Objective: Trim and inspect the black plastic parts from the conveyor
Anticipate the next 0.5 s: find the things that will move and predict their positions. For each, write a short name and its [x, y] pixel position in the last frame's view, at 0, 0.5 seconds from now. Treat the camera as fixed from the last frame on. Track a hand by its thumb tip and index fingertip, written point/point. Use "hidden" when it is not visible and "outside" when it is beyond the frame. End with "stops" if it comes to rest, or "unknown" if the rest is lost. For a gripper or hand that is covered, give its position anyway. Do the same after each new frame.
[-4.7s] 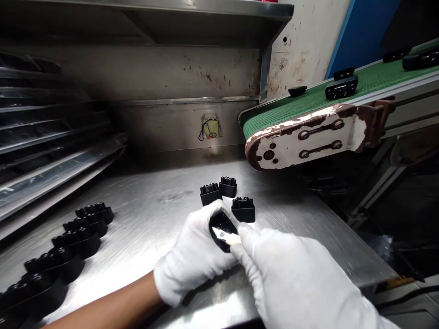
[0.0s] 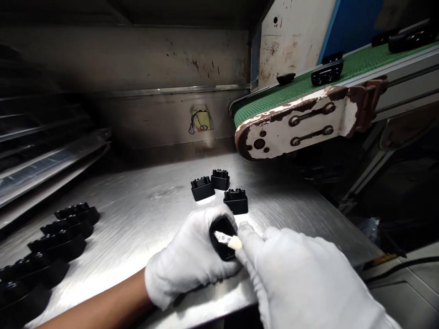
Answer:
black plastic housing: [224, 238] [212, 220]
cream-handled trimming knife: [232, 241] [218, 225]
left hand: [243, 261]/[239, 240] [221, 230]/[221, 223]
right hand: [254, 245]/[244, 243] [230, 225]/[226, 238]

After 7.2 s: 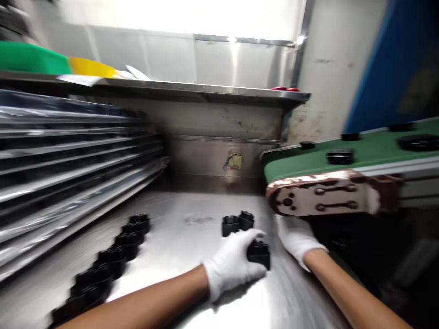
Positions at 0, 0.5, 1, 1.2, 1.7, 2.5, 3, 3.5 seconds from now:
cream-handled trimming knife: hidden [280, 227] [298, 233] stops
black plastic housing: [259, 255] [265, 265] [250, 246] [251, 250] [246, 249] [251, 248] stops
left hand: [266, 272]/[267, 238] [280, 300]/[275, 253] [261, 260]/[254, 235] [269, 270]/[257, 246] [262, 267]/[252, 235] [260, 269]/[254, 238] [261, 263]/[257, 242] [267, 270]/[249, 221]

